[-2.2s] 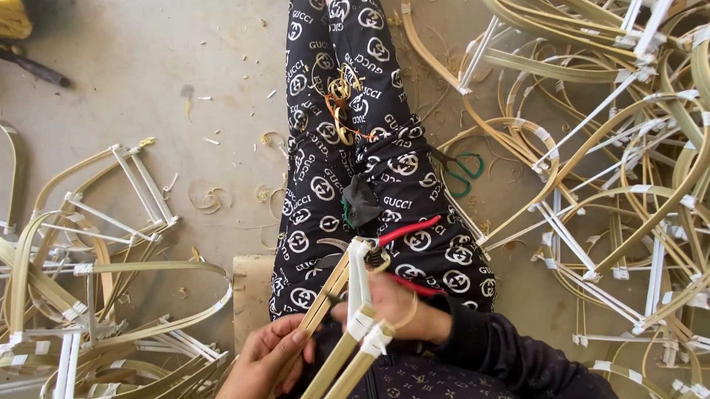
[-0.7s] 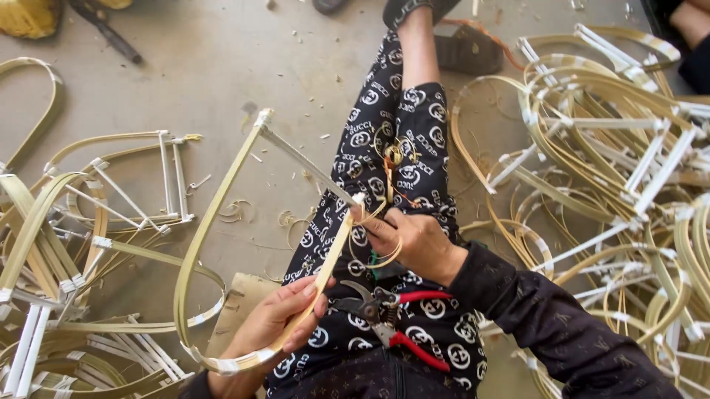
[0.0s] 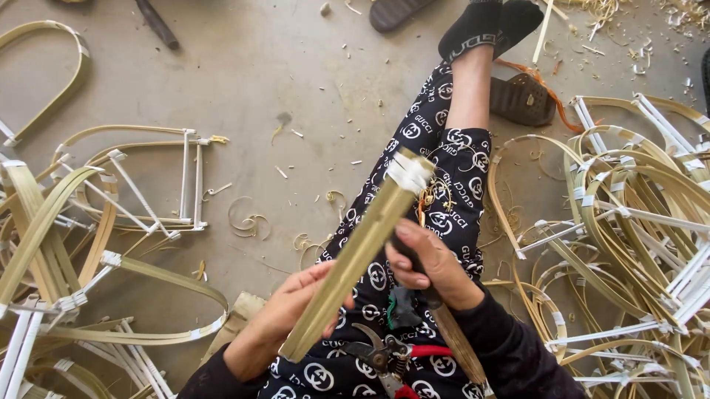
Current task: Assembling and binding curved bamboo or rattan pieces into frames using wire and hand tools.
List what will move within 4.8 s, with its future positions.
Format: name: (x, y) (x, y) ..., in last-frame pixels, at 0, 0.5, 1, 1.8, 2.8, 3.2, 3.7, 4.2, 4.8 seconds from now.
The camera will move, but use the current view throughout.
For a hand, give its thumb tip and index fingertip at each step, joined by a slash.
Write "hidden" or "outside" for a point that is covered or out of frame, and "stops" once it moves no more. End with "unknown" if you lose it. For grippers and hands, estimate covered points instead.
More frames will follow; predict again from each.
bamboo arch frame with white crossbars: (353, 260) (389, 244) (399, 275) (354, 277) (394, 299) (392, 299) (392, 301) (366, 286) (368, 328)
wooden-handled knife: (442, 310) (444, 354) (479, 344) (451, 344) (442, 381) (439, 379) (442, 378) (452, 384) (462, 388)
left hand: (329, 275)/(351, 263) (350, 278)/(367, 271) (353, 303)/(367, 295) (348, 295)/(356, 278) (357, 294)/(368, 281) (357, 296)/(369, 283) (359, 296)/(370, 285) (363, 287)/(376, 281) (362, 301)/(372, 282)
right hand: (404, 229)/(375, 225) (393, 286)/(378, 249) (420, 270)/(407, 266) (410, 275)/(401, 252) (382, 309)/(368, 285) (383, 308)/(370, 280) (385, 306)/(371, 283) (393, 304)/(378, 285) (412, 296)/(409, 263)

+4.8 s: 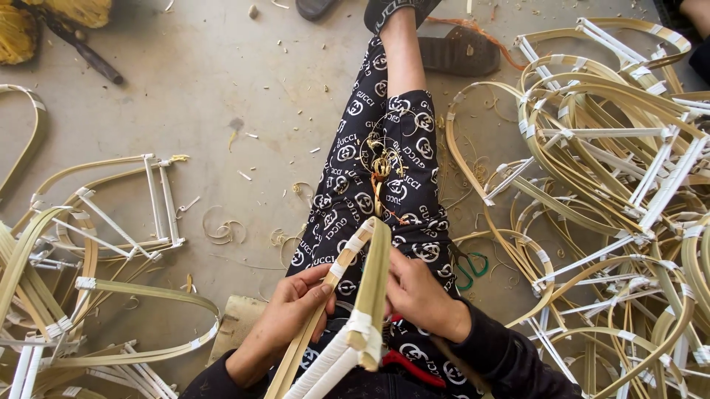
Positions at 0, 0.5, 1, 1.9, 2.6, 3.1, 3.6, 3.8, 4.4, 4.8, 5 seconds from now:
bamboo arch frame with white crossbars: (342, 310) (337, 319) (345, 313) (343, 285) (330, 189) (354, 232) (551, 107) hidden hidden hidden hidden
bamboo arch frame with white crossbars: (96, 199) (96, 199) (96, 199) (96, 199) (96, 199) (96, 199) (99, 208) (130, 211) (255, 228) (305, 247) (296, 244)
wooden-handled knife: (438, 346) (437, 343) (436, 343) (467, 303) (424, 323) hidden hidden hidden hidden hidden hidden
left hand: (329, 286)/(340, 266) (326, 289)/(345, 266) (335, 280)/(348, 258) (295, 290)/(316, 285) (283, 291)/(299, 275) (318, 320)/(334, 312) (187, 197)/(153, 188) (195, 207)/(167, 191) (240, 235)/(271, 199) (262, 256)/(275, 195) (238, 226)/(229, 174)
right hand: (377, 270)/(370, 240) (369, 277)/(355, 273) (371, 275)/(357, 263) (430, 223)/(421, 197) (372, 269)/(356, 249) (374, 238)/(378, 197) (559, 165)/(543, 168) (540, 186)/(525, 180) (362, 197)/(372, 143) (365, 208)/(353, 202) (372, 218)/(362, 214)

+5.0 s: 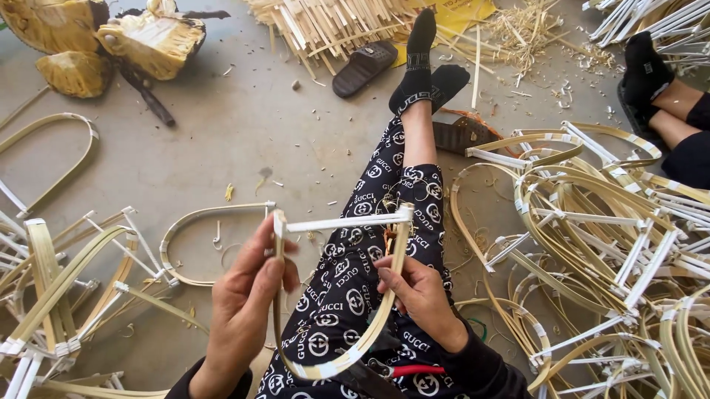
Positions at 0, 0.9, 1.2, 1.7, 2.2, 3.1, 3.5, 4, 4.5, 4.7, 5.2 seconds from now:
bamboo arch frame with white crossbars: (338, 288) (253, 341) (283, 344) (334, 367) (346, 369) (372, 383) (368, 385) (359, 321) (380, 375) (376, 382) (370, 386)
wooden-handled knife: hidden (374, 352) (385, 362) (424, 279) stops
red-handled pruning shears: (397, 375) (397, 375) (397, 375) (379, 365) (449, 333) (398, 362) (394, 353) (437, 315) (421, 320) (433, 339) (412, 343)
left hand: (283, 265)/(281, 219) (305, 292)/(316, 281) (311, 316)/(324, 298) (338, 335)/(351, 320) (346, 342)/(358, 331) (364, 357)/(382, 341) (360, 351)/(377, 338) (274, 312)/(282, 275) (376, 338)/(386, 316) (373, 338)/(388, 326) (366, 345)/(379, 334)
right hand: (387, 273)/(378, 268) (397, 384)/(395, 346) (401, 395)/(397, 360) (390, 392)/(384, 325) (437, 350)/(446, 293) (402, 384)/(403, 320) (405, 363)/(403, 334) (408, 339)/(402, 307) (396, 349)/(397, 314) (418, 350)/(426, 324) (426, 346)/(431, 310)

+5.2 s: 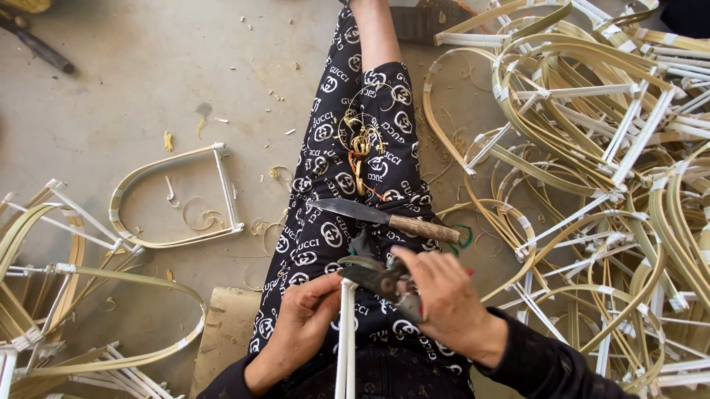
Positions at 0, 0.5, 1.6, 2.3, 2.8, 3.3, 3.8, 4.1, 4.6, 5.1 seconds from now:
bamboo arch frame with white crossbars: (346, 341) (345, 338) (333, 339) (315, 231) (377, 214) (558, 95) hidden hidden hidden hidden
bamboo arch frame with white crossbars: (177, 197) (177, 197) (177, 197) (177, 197) (177, 197) (166, 203) (260, 189) (301, 201) (270, 282) (297, 333)
red-handled pruning shears: (388, 284) (397, 288) (381, 259) (355, 301) (355, 301) (355, 301) (355, 301) (355, 301) (355, 301) (363, 288)
left hand: (345, 292)/(357, 278) (343, 290)/(356, 272) (336, 295)/(349, 276) (229, 233)/(236, 198) (315, 298)/(321, 262) (210, 239)/(216, 230) (218, 278)/(229, 260) (236, 309)/(251, 288) (211, 200)/(218, 178) (306, 280)/(322, 264)
right hand: (406, 281)/(404, 246) (406, 307)/(403, 252) (391, 281)/(388, 259) (388, 271)/(380, 249) (415, 243)/(401, 227) (514, 210)/(503, 188) (360, 212)/(360, 166) (352, 198)/(337, 185) (340, 365)/(327, 321) (384, 304)/(370, 259)

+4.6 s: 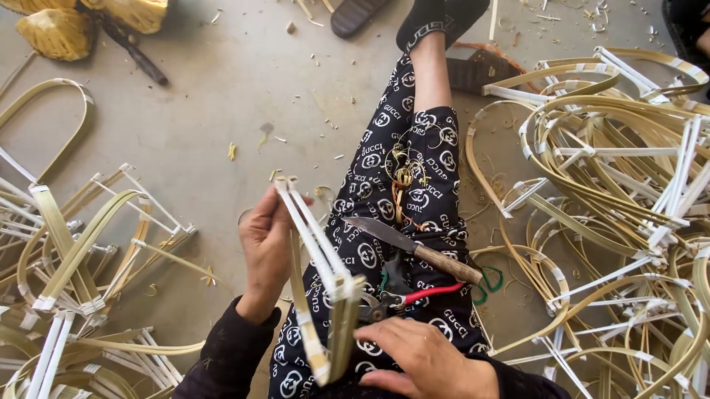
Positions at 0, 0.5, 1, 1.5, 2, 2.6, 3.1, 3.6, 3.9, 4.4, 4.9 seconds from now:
bamboo arch frame with white crossbars: (319, 283) (340, 335) (374, 350) (372, 308) (397, 336) (290, 308) (364, 267) hidden hidden hidden hidden
bamboo arch frame with white crossbars: (150, 304) (150, 304) (150, 304) (150, 304) (150, 304) (150, 304) (150, 304) (150, 304) (200, 241) (308, 310) (322, 299)
red-handled pruning shears: (394, 308) (402, 306) (421, 304) (444, 279) (454, 289) (437, 295) (382, 326) (382, 326) (382, 326) (382, 326) (386, 334)
left hand: (283, 199)/(291, 182) (351, 287)/(367, 275) (370, 308)/(383, 300) (296, 331)/(307, 287) (399, 297)/(414, 281) (318, 239)/(332, 234) (296, 228)/(298, 206) (167, 234)/(123, 218) (190, 243)/(170, 214) (234, 315)/(261, 284) (274, 218)/(278, 196)
right hand: (373, 377)/(367, 330) (418, 328)/(411, 280) (430, 313)/(429, 266) (418, 295)/(409, 262) (437, 306)/(447, 255) (422, 320)/(445, 260) (415, 336)/(411, 301) (511, 276)/(501, 251) (411, 284)/(400, 257) (362, 267)/(346, 253) (385, 367)/(377, 317)

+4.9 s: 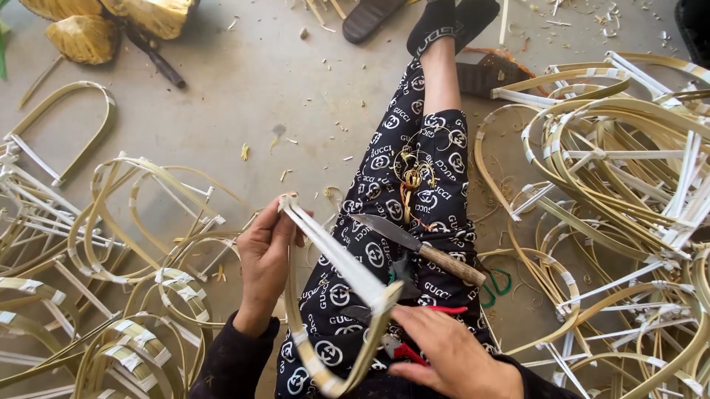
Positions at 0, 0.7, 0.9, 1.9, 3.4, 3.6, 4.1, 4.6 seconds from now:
bamboo arch frame with white crossbars: (335, 294) (355, 333) (381, 344) (431, 380) (383, 366) (308, 296) (354, 303) hidden
red-handled pruning shears: (397, 330) (505, 284) (417, 297) (443, 278) (430, 300) (427, 324) (406, 334) (406, 334)
left hand: (289, 214)/(294, 194) (360, 281)/(377, 273) (376, 295)/(393, 285) (435, 341)/(451, 325) (385, 323)/(401, 310) (307, 266)/(313, 252) (300, 249)/(302, 220) (284, 320)/(285, 297)
right hand: (396, 363)/(389, 313) (470, 293)/(468, 260) (437, 295)/(441, 258) (428, 300)/(423, 261) (435, 324)/(437, 303) (415, 357)/(430, 290) (432, 369)/(410, 335) (604, 285)/(590, 271)

